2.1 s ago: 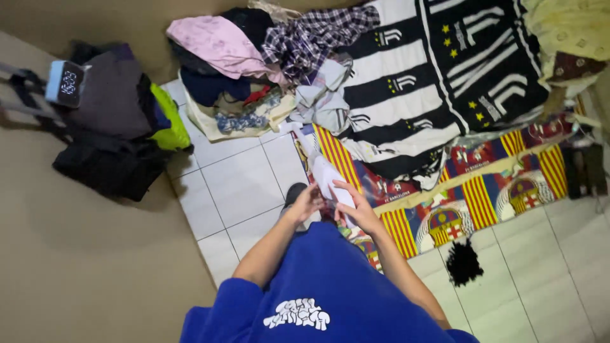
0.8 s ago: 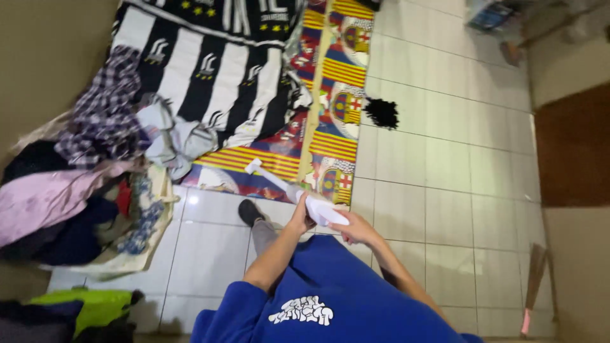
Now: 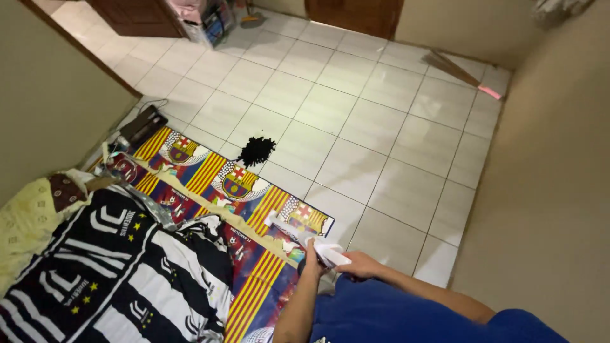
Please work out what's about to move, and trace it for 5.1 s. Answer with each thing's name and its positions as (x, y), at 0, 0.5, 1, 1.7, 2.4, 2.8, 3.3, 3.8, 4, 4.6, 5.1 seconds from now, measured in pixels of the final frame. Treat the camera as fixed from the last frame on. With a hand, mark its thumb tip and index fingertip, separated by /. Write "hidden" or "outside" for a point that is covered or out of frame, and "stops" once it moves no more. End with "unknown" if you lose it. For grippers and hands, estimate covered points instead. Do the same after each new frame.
white stick vacuum cleaner: (311, 244) (277, 227) (263, 220) (251, 165) (227, 144) (205, 125) (184, 108) (178, 74) (179, 63) (167, 52) (119, 63)
left hand: (311, 232)/(329, 234) (290, 220)/(301, 226) (274, 215)/(277, 220) (268, 161)/(265, 172) (254, 141)/(253, 146) (221, 117)/(226, 127) (190, 104)/(205, 108) (194, 65)/(194, 68) (196, 53)/(196, 56) (170, 38)/(177, 43) (126, 47)/(133, 50)
right hand: (337, 269)/(339, 266) (297, 248)/(299, 249) (288, 240)/(289, 239) (277, 169)/(282, 172) (256, 152)/(256, 153) (230, 124)/(232, 126) (204, 101)/(210, 105) (190, 55)/(200, 58) (192, 41)/(199, 47) (178, 32)/(187, 33) (133, 42)/(138, 47)

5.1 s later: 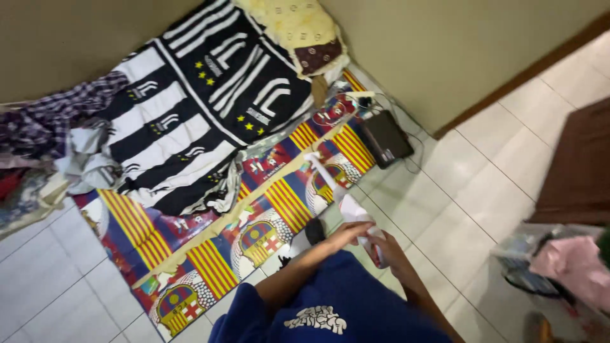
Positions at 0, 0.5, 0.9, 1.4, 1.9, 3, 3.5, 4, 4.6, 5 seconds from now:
white stick vacuum cleaner: (347, 203) (327, 134) (318, 78) (313, 69) (298, 73) (246, 115) (237, 56) (226, 55) (135, 113) (131, 110)
left hand: (365, 224)/(372, 224) (347, 171)/(348, 161) (333, 127)/(325, 122) (339, 122)/(318, 125) (325, 118)/(309, 117) (253, 123)/(249, 126) (220, 71)/(225, 85) (203, 62)/(208, 76) (87, 123)/(91, 136) (97, 135)/(104, 141)
right hand: (371, 237)/(369, 238) (350, 165)/(345, 167) (328, 103)/(327, 105) (326, 102)/(325, 102) (307, 102)/(304, 104) (257, 110)/(246, 130) (248, 62)/(242, 77) (236, 62)/(240, 81) (152, 124)/(153, 140) (146, 120)/(152, 134)

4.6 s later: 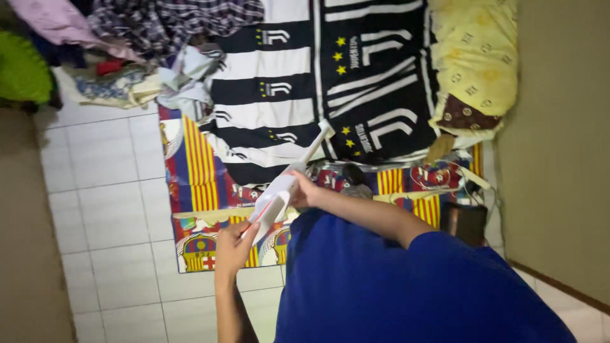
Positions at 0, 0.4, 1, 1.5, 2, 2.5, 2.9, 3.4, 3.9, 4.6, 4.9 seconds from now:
white stick vacuum cleaner: (288, 179) (285, 169) (322, 90) (294, 137) (278, 244) (286, 300) (267, 212) (262, 128) (266, 158) (308, 259) (342, 312)
left hand: (256, 225)/(252, 232) (256, 227)/(257, 229) (317, 136)/(313, 138) (276, 181)/(278, 182) (256, 308)/(275, 306) outside (281, 268)/(288, 265) (287, 169)/(274, 170) (288, 199)/(284, 203) (333, 299)/(336, 296) outside
right hand: (288, 170)/(279, 182) (286, 163)/(282, 173) (323, 86)/(320, 94) (287, 132)/(296, 143) (269, 233)/(278, 238) (279, 277)/(288, 278) (269, 197)/(272, 201) (259, 125)/(262, 130) (261, 155)/(272, 158) (294, 250)/(304, 250) (325, 301)/(333, 299)

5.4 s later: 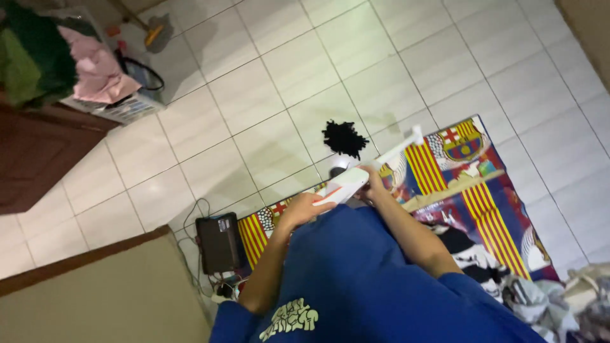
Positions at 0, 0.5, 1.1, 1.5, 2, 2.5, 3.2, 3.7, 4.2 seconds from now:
white stick vacuum cleaner: (358, 176) (319, 115) (300, 88) (276, 45) outside outside outside outside outside
left hand: (333, 207)/(326, 206) (313, 149)/(311, 163) (287, 107)/(292, 120) (259, 63)/(258, 79) (265, 14)/(270, 30) outside outside outside outside
right hand: (360, 164)/(354, 169) (313, 111)/(310, 118) (295, 84)/(298, 96) (280, 41)/(285, 56) (270, 7)/(280, 15) outside outside outside outside

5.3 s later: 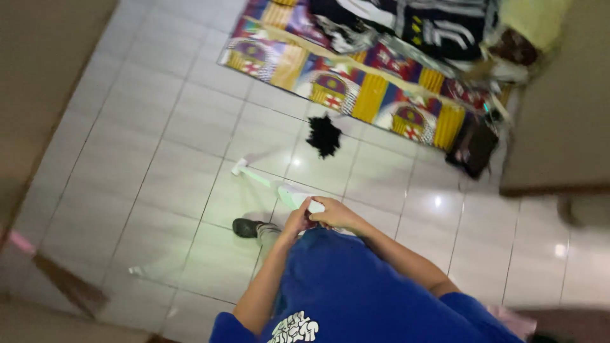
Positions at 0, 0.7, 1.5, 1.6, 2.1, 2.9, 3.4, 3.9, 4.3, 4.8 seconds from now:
white stick vacuum cleaner: (289, 195) (343, 185) (313, 148) (310, 148) (304, 161) (312, 209) (319, 276) (345, 279) (387, 247) (430, 221)
left hand: (306, 200)/(313, 216) (349, 186)/(346, 205) (306, 157)/(308, 171) (299, 158)/(306, 170) (289, 181)/(288, 189) (299, 225)/(300, 234) (306, 294)/(303, 300) (327, 301)/(329, 307) (369, 275)/(372, 279) (412, 247)/(415, 250)
right hand: (312, 216)/(310, 198) (349, 201)/(349, 192) (303, 167)/(313, 158) (299, 167)/(309, 158) (286, 190)/(300, 181) (297, 240)/(308, 228) (300, 310)/(316, 298) (323, 311)/(337, 304) (369, 281)/(380, 272) (426, 253)/(432, 245)

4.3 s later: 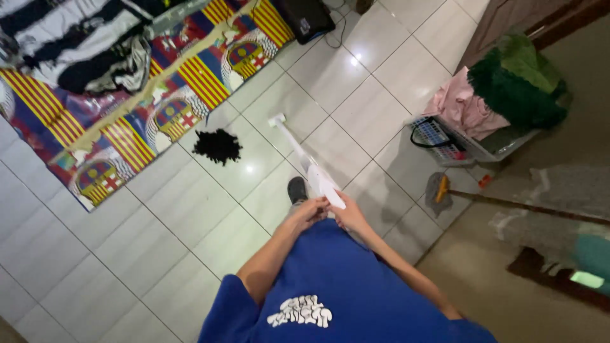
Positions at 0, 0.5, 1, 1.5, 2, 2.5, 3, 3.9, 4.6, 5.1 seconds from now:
white stick vacuum cleaner: (314, 171) (313, 117) (339, 52) (343, 10) outside outside outside outside outside outside
left hand: (329, 201)/(335, 199) (329, 146)/(333, 143) (353, 72)/(355, 75) (368, 24)/(370, 39) outside outside outside outside outside outside
right hand: (330, 208)/(331, 190) (332, 143)/(332, 129) (365, 58)/(355, 52) (374, 18)/(364, 18) outside outside outside outside outside outside/(292, 19)

